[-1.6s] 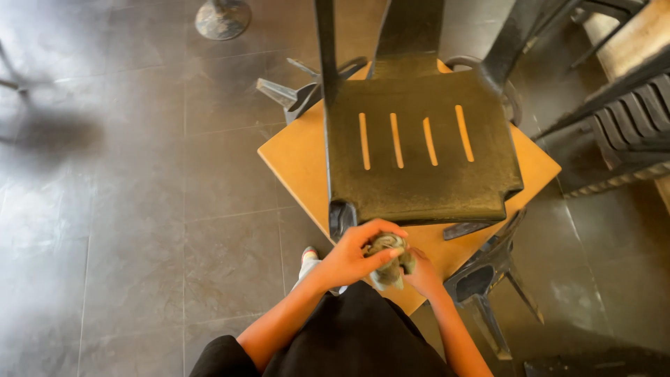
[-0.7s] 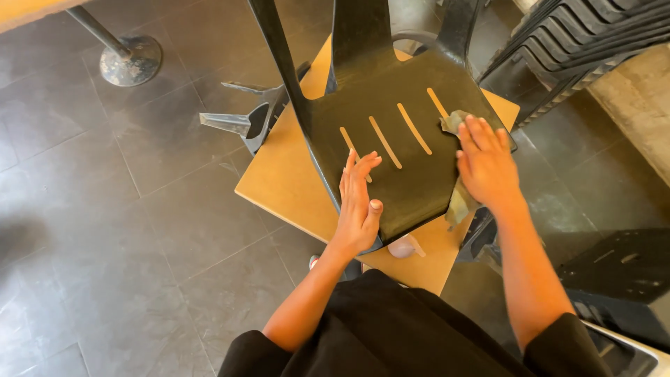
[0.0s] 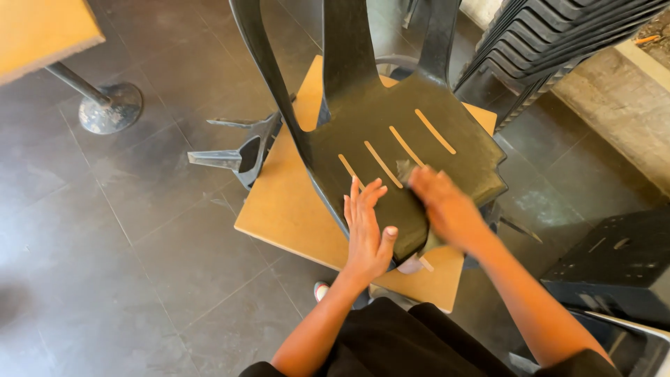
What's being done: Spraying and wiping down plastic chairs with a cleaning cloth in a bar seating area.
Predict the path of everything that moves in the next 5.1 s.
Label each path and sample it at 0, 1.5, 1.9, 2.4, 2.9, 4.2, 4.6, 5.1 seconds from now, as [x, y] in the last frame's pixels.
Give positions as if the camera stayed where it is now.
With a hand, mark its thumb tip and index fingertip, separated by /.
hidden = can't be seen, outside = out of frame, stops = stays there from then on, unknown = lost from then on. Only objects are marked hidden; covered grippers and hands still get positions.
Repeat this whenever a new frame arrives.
black plastic chair: [393, 131] [383, 120] [363, 75] [338, 43] [353, 71] [344, 61] [365, 70] [392, 88]
green striped cleaning cloth: [421, 199] [453, 170] [375, 176] [358, 146] [378, 112] [349, 101] [343, 116] [419, 148]
left hand: [395, 224]/[380, 188] [366, 177]/[371, 176] [271, 115]/[276, 100] [294, 117]/[289, 93] [323, 125]/[310, 98] [325, 133]/[319, 102] [332, 137]/[335, 117] [354, 112]/[342, 77]
right hand: [431, 206]/[413, 177] [446, 145]/[424, 125] [345, 170]/[306, 158] [336, 131]/[304, 110] [371, 95]/[345, 68] [360, 75]/[350, 57] [379, 97]/[371, 79] [469, 119]/[477, 89]

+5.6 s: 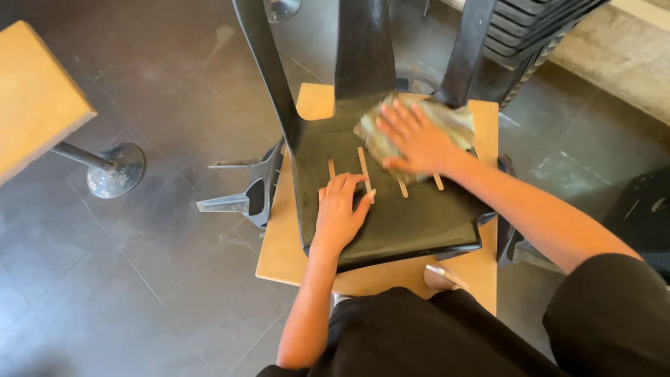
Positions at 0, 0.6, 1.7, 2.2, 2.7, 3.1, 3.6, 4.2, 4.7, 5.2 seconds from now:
black plastic chair: [377, 152] [368, 138] [361, 146] [364, 146] [313, 166] [351, 208] [352, 224] [336, 247] [327, 238] [320, 247]
green striped cleaning cloth: [417, 131] [419, 172] [408, 141] [442, 155] [392, 198] [413, 264] [412, 282] [388, 287] [374, 256] [388, 259]
left hand: [370, 194]/[363, 175] [368, 197]/[360, 178] [335, 186]/[318, 168] [364, 292]/[370, 304] [283, 268]/[261, 250] [331, 288]/[290, 256] [367, 288]/[318, 258] [328, 263]/[301, 257] [321, 262]/[292, 259] [336, 248]/[330, 240]
right hand: [384, 162]/[379, 119] [385, 215]/[367, 178] [407, 166]/[398, 133] [449, 168]/[445, 140] [402, 210]/[398, 185] [421, 276]/[418, 253] [421, 288]/[413, 271] [384, 294]/[374, 277] [386, 273]/[372, 261] [383, 283]/[373, 274]

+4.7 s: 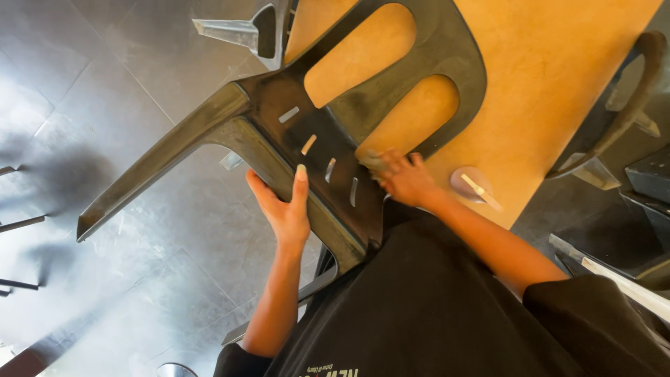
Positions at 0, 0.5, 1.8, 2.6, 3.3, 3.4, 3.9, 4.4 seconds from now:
black plastic chair: [314, 141] [319, 136] [299, 126] [307, 130] [306, 130] [305, 128] [295, 126] [296, 135]
green striped cleaning cloth: [377, 163] [392, 171] [442, 124] [403, 92] [379, 100] [342, 120] [422, 89] [400, 168]
left hand: [301, 168]/[268, 154] [322, 159]/[316, 147] [361, 173]/[351, 152] [369, 195]/[357, 171] [368, 194]/[357, 169] [370, 193]/[356, 166] [366, 190]/[355, 162] [361, 196]/[350, 171]
right hand: [384, 186]/[373, 168] [376, 194]/[369, 181] [458, 118]/[460, 115] [396, 112]/[397, 92] [374, 130]/[369, 106] [351, 144]/[341, 119] [430, 99]/[441, 61] [399, 199]/[402, 164]

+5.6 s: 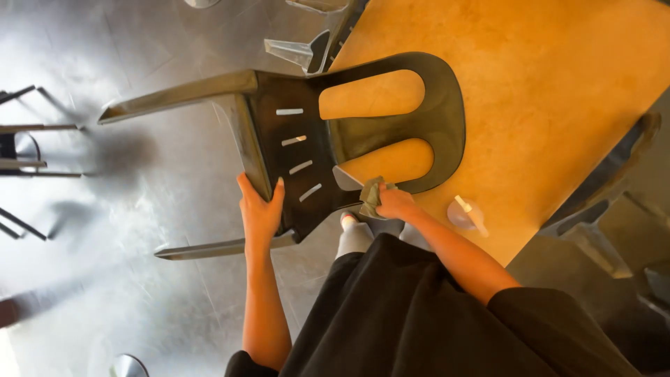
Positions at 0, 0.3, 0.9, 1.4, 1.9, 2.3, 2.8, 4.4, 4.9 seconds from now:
black plastic chair: [309, 149] [286, 170] [263, 161] [263, 156] [253, 155] [244, 154] [274, 173] [218, 173] [320, 90]
green striped cleaning cloth: [372, 197] [359, 225] [455, 158] [343, 128] [425, 148] [423, 198] [429, 200] hidden hidden
left hand: [280, 179]/[252, 170] [266, 186]/[240, 177] [263, 177]/[241, 165] [270, 167]/[242, 155] [266, 163]/[243, 158] [266, 150]/[242, 147] [254, 162]/[236, 159] [238, 226]/[215, 193] [309, 150]/[305, 131]
right hand: [382, 207]/[385, 178] [367, 227]/[371, 213] [439, 165]/[459, 162] [336, 138]/[345, 127] [431, 155]/[444, 152] [426, 206]/[442, 212] [426, 210]/[440, 207] unknown

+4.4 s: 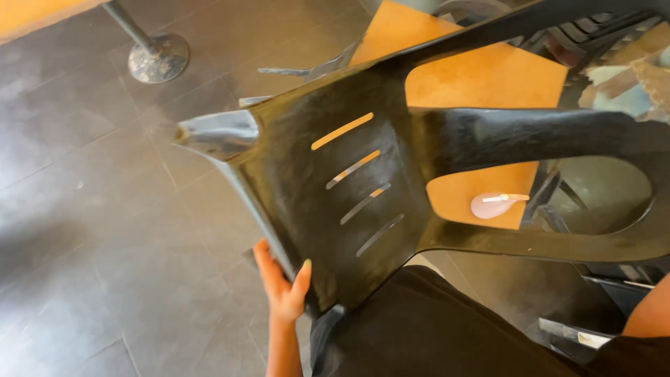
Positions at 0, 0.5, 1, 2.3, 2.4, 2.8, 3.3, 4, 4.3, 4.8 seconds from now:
black plastic chair: [382, 178] [416, 105] [422, 102] [528, 73] stops
green striped cleaning cloth: hidden hidden [591, 20] [410, 224] [406, 229] [434, 238] [418, 260] [410, 255] [407, 255] [421, 248]
pink spray bottle: [492, 204] [492, 204] [492, 204] [492, 204] [492, 204] [492, 204] [481, 226] [507, 223] [491, 234] [496, 216]
left hand: [307, 267]/[272, 240] [353, 180]/[340, 166] [370, 175]/[368, 172] [415, 206]/[419, 211] [419, 213]/[420, 220] [441, 220]/[435, 221] [425, 240]/[417, 243] [419, 238]/[410, 242] [415, 240]/[406, 243] [426, 235]/[417, 234]

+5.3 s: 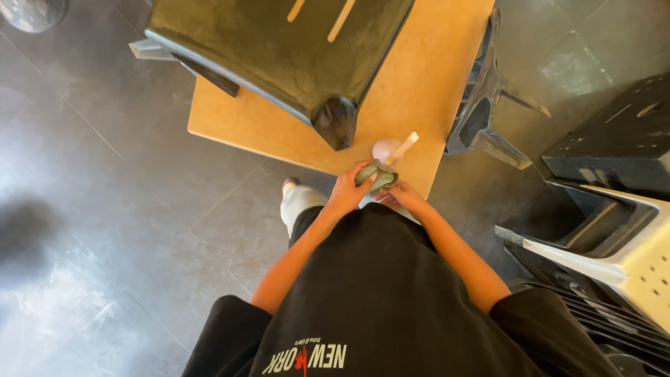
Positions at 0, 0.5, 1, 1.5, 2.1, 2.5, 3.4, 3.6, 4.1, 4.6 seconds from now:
black plastic chair: [293, 31] [293, 31] outside outside outside outside outside outside outside outside
green striped cleaning cloth: [376, 177] [365, 164] [361, 159] [357, 134] [347, 121] [359, 157] [364, 152] [362, 146] [360, 149] [362, 155]
left hand: [374, 178]/[369, 165] [345, 179]/[348, 158] [331, 153]/[342, 143] [319, 147]/[337, 141] [321, 149]/[341, 142] [327, 145]/[344, 134] [272, 133]/[288, 117] [244, 90]/[255, 80] [209, 63]/[216, 59] [191, 46]/[194, 25]
right hand: [389, 188]/[382, 184] [372, 162]/[369, 158] [366, 157]/[361, 159] [351, 128]/[356, 137] [343, 123]/[357, 133] [363, 154]/[367, 160] [362, 149]/[369, 151] [353, 148]/[362, 144] [353, 157]/[360, 146] [354, 162]/[364, 147]

